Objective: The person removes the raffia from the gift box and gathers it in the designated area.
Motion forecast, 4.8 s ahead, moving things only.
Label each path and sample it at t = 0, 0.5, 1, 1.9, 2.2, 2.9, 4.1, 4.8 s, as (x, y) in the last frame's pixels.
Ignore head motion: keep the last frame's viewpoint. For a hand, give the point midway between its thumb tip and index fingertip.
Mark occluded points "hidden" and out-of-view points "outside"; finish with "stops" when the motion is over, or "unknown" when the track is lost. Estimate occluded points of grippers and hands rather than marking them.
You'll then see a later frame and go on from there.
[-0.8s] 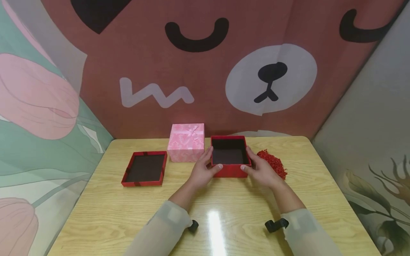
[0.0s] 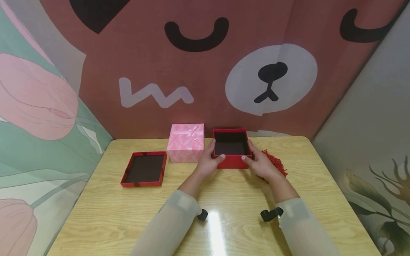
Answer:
left hand: (221, 146) (223, 142) (224, 140) (224, 137) (223, 138) (207, 138) (175, 139) (175, 143)
right hand: (247, 148) (248, 143) (249, 140) (250, 138) (244, 138) (218, 142) (203, 145) (201, 144)

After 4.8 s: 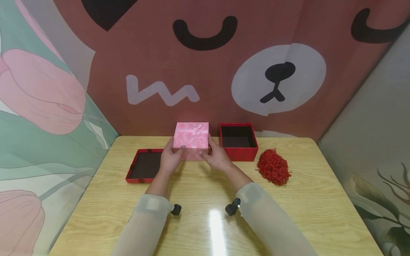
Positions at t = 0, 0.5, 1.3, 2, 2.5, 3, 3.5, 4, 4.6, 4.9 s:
pink gift box base: (193, 154) (193, 154) (194, 160) (196, 168) (197, 175) (199, 184) (202, 193) (205, 200) (213, 200) (217, 197)
pink lid with ribbon bow: (192, 137) (192, 136) (193, 141) (196, 147) (198, 153) (200, 160) (202, 169) (206, 173) (215, 174) (218, 172)
left hand: (179, 141) (178, 141) (180, 146) (183, 154) (185, 160) (187, 170) (188, 178) (191, 184) (200, 185) (203, 183)
right hand: (206, 142) (206, 141) (208, 146) (212, 154) (214, 160) (218, 168) (221, 176) (224, 183) (234, 183) (238, 182)

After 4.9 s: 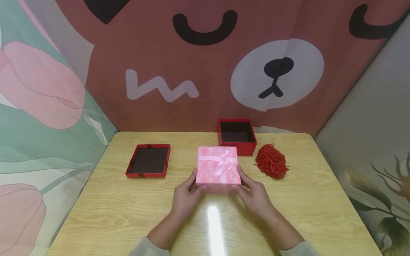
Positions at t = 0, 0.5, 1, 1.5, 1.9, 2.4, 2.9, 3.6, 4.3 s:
pink gift box base: (218, 189) (218, 188) (219, 168) stops
pink lid with ribbon bow: (218, 166) (219, 165) (220, 164) (220, 160) (217, 159) (208, 157) (199, 155) (179, 159) (159, 167)
left hand: (203, 177) (204, 175) (204, 173) (204, 170) (200, 169) (191, 168) (181, 169) (159, 168) (140, 173)
right hand: (237, 176) (238, 175) (239, 173) (240, 170) (236, 169) (229, 168) (220, 167) (203, 170) (187, 178)

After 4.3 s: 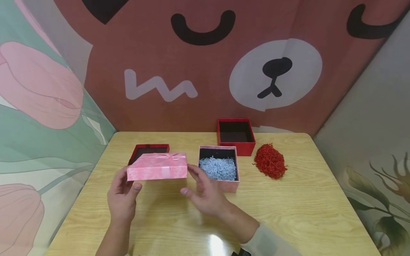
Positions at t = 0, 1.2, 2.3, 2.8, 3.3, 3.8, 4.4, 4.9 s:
pink lid with ribbon bow: (158, 166) (141, 176) (140, 195) (138, 200) stops
left hand: (138, 173) (117, 183) (113, 192) (118, 194) (121, 195) (121, 193) (126, 185) (146, 181)
right hand: (186, 178) (168, 191) (163, 196) (161, 201) (159, 202) (160, 202) (166, 197) (173, 193)

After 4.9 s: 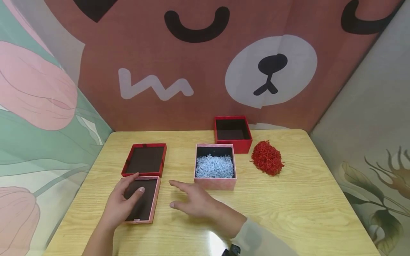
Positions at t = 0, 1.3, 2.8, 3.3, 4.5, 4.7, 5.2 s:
light blue raffia bunch: (214, 166) (214, 166) (208, 167) (207, 168) (203, 168) stops
left hand: (143, 181) (181, 173) (202, 167) unknown
right hand: (170, 192) (204, 171) (213, 165) (213, 166) (201, 169) (202, 172) (201, 177)

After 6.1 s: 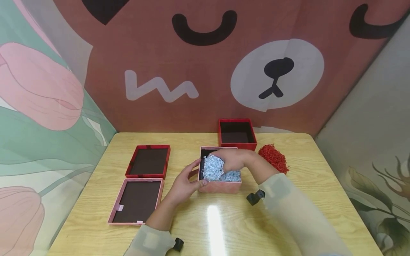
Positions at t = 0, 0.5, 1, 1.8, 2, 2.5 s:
light blue raffia bunch: (217, 169) (225, 167) (238, 171) (258, 183) (259, 186) (258, 192)
right hand: (216, 170) (221, 167) (233, 169) (254, 181) (254, 184) (259, 187)

